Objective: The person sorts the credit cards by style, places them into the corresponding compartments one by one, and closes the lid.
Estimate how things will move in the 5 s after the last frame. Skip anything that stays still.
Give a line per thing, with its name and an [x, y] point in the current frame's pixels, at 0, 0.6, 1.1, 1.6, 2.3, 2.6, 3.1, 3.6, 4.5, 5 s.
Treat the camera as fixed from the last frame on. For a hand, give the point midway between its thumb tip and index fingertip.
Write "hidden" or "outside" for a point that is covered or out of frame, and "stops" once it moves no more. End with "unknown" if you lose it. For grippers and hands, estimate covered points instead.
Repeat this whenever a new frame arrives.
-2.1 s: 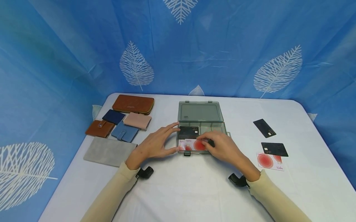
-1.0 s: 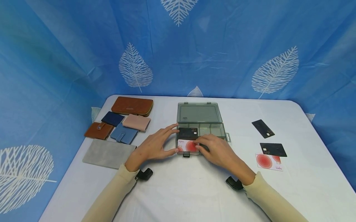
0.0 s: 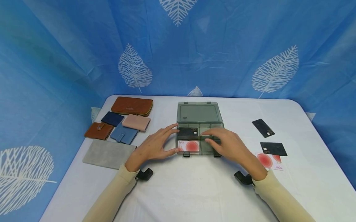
black credit card: [264, 128] [264, 128] [264, 128] [264, 127] [266, 127] [266, 127] [266, 126] [252, 124] [224, 121] [211, 127]
right hand: [206, 138] [234, 126] [249, 124] [260, 126] [272, 129] [273, 129] [273, 123] [258, 121] [229, 118] [214, 124]

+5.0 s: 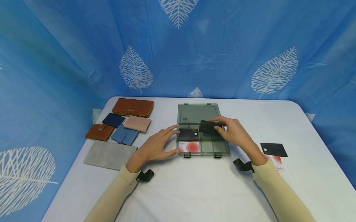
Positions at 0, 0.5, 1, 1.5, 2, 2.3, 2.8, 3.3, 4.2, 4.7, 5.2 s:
black credit card: [211, 127] [200, 131] [190, 132] stops
right hand: [214, 124] [203, 127] [198, 130] [194, 131] [195, 133] [196, 134] [214, 130] [237, 132] [269, 144] [279, 151] [281, 150]

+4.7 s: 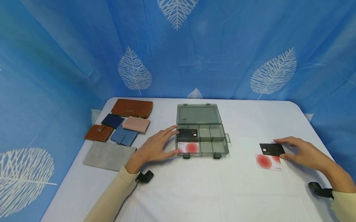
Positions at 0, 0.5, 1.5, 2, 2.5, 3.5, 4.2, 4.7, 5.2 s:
black credit card: [273, 150] [275, 147] [257, 133] [240, 129] [222, 127] [198, 131] [192, 133] [189, 132] [188, 133]
right hand: [278, 151] [280, 150] [265, 131] [248, 126] [229, 123] [203, 129] [198, 131] [196, 132] [195, 135]

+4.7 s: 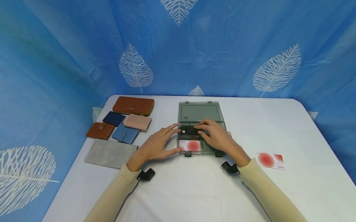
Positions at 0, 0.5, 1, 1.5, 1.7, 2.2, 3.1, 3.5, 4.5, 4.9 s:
right hand: [198, 130] [197, 133] [198, 131] [206, 129] [214, 127] [233, 130] [268, 147] [272, 157] [276, 165] [275, 163]

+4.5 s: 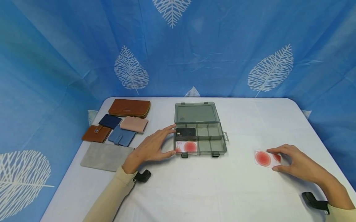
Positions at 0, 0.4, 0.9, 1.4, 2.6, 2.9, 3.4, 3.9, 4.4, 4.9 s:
red and white credit card: [268, 159] [268, 159] [260, 157] [245, 145] [193, 143] [190, 146] [187, 146] stops
left hand: [177, 142] [177, 142] [177, 141] [178, 142] [178, 142] [178, 142] [178, 142] [178, 138] [172, 106] [170, 108]
right hand: [272, 163] [271, 162] [266, 155] [251, 143] [198, 139] [194, 142] [193, 144] [191, 146] [209, 112] [219, 108]

